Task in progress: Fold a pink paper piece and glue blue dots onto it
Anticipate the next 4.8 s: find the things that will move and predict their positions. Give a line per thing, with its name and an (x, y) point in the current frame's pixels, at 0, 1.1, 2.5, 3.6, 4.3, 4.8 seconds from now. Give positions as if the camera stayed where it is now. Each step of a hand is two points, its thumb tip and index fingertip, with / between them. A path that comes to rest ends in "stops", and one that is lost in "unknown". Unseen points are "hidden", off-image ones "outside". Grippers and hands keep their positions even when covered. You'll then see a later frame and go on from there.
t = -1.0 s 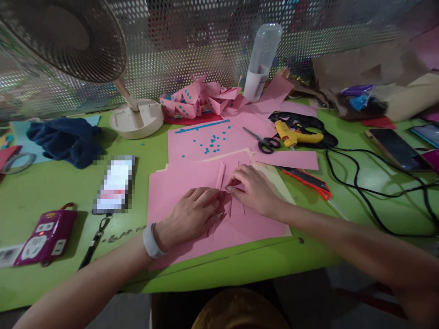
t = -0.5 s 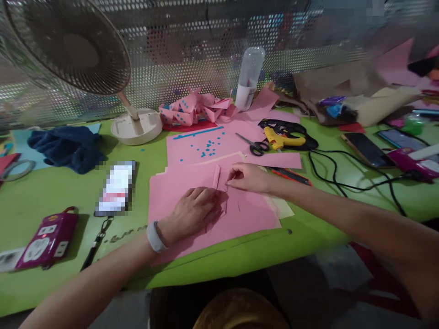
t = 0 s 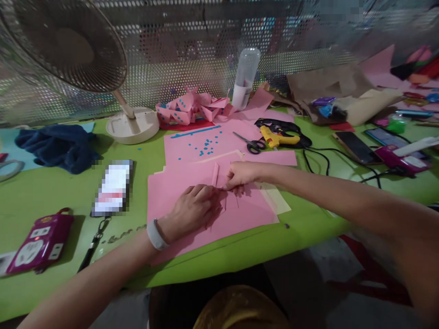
folded pink paper piece: (217, 185) (218, 186) (216, 196) (212, 204) (215, 195) (215, 194)
left hand: (219, 208)/(221, 200) (218, 210)/(221, 199) (217, 196)/(212, 192) (210, 214)/(204, 201) (214, 217)/(217, 212) (212, 216)/(218, 208)
right hand: (223, 192)/(230, 193) (223, 194)/(231, 191) (223, 194)/(232, 190) (219, 203)/(217, 196) (221, 195)/(217, 186) (222, 195)/(224, 191)

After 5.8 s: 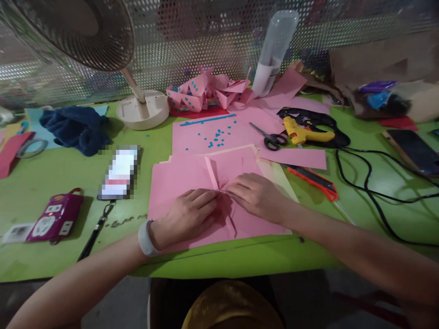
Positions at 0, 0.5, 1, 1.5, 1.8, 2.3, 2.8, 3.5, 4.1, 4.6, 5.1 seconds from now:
folded pink paper piece: (220, 190) (220, 190) (220, 189) (222, 192) (223, 193) (226, 193) (224, 194) (223, 195) (222, 198) stops
left hand: (217, 215)/(221, 207) (220, 217)/(219, 208) (217, 215)/(220, 205) (218, 214)/(224, 195) (229, 224)/(226, 192) (231, 229)/(228, 193) (230, 229)/(228, 193) (230, 229)/(228, 195) (230, 192)/(212, 197) (224, 194)/(211, 196) (219, 191)/(213, 196)
right hand: (233, 193)/(227, 194) (234, 191)/(229, 193) (238, 197)/(234, 201) (237, 200)/(235, 200) (238, 205)/(234, 201) (233, 193)/(242, 201) (230, 195)/(237, 202) (228, 196)/(239, 202) (231, 196)/(238, 201) (230, 197)/(236, 202) (228, 199)/(235, 201)

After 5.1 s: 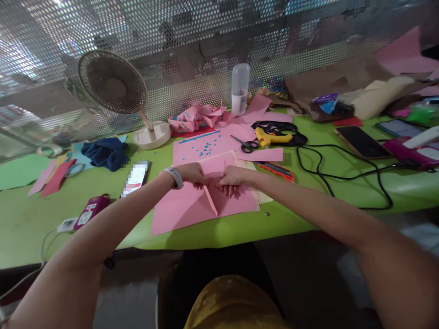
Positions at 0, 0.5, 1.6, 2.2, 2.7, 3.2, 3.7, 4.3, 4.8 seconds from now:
folded pink paper piece: (210, 191) (210, 190) (210, 190) (207, 188) (202, 182) (199, 176) (198, 179) (193, 175) (189, 172)
left hand: (206, 185)/(201, 189) (206, 185)/(203, 188) (210, 184)/(204, 189) (199, 172)/(193, 181) (192, 166)/(189, 178) (199, 180)/(204, 178) (190, 174)/(188, 161) (187, 163)/(195, 171) (192, 169)/(202, 173)
right hand: (214, 191)/(219, 192) (216, 190)/(219, 193) (217, 189)/(220, 193) (213, 182)/(215, 182) (211, 179)/(211, 180) (205, 176)/(208, 175) (207, 169)/(217, 175) (199, 178)/(201, 173) (204, 190)/(195, 190)

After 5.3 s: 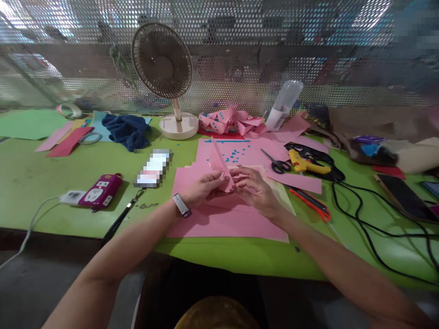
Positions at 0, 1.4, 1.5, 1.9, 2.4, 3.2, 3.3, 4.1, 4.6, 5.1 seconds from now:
left hand: (229, 177)/(233, 180) (234, 184)/(235, 183) (235, 185)/(236, 183) (235, 186)/(236, 184) (228, 181)/(231, 184) (228, 182)/(231, 189) (228, 181)/(230, 190) (234, 181)/(232, 193) (231, 174)/(230, 190) (228, 173)/(228, 189)

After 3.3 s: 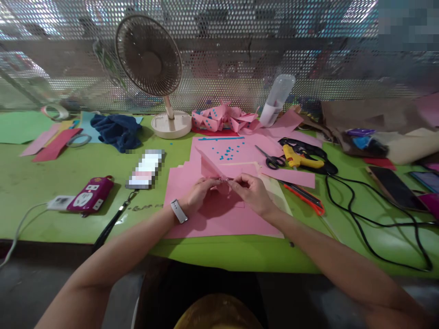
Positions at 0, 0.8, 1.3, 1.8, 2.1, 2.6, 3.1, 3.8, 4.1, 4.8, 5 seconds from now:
folded pink paper piece: (216, 171) (214, 173) (210, 169) (209, 168) (208, 168) (217, 180) (218, 181) (218, 180) (214, 175) (211, 172) (212, 172)
left hand: (221, 180)/(224, 188) (227, 179)/(226, 192) (223, 173)/(223, 189) (220, 172)/(221, 187) (219, 170)/(221, 185) (224, 181)/(225, 192) unknown
right hand: (228, 183)/(232, 188) (226, 184)/(230, 191) (225, 183)/(224, 188) (224, 184)/(224, 187) (232, 178)/(225, 186) (227, 193)/(221, 201) (226, 199)/(224, 204) (225, 199)/(225, 205) (225, 190)/(218, 196) stops

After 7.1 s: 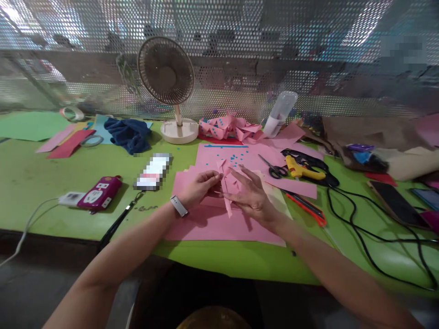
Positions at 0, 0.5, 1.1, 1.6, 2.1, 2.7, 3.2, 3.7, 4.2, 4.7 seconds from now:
folded pink paper piece: (226, 182) (231, 179) (229, 175) (228, 175) stops
left hand: (224, 177)/(220, 182) (225, 175)/(222, 181) (227, 178)/(225, 183) (234, 188)/(227, 178) (234, 186)/(227, 184) (234, 187)/(231, 189) (232, 183)/(231, 182) stops
right hand: (233, 200)/(221, 199) (230, 199)/(224, 198) (232, 193)/(234, 197) (232, 193)/(233, 197) (233, 193)/(235, 198) (234, 193)/(235, 199) (233, 191)/(232, 190) (231, 190)/(229, 187) stops

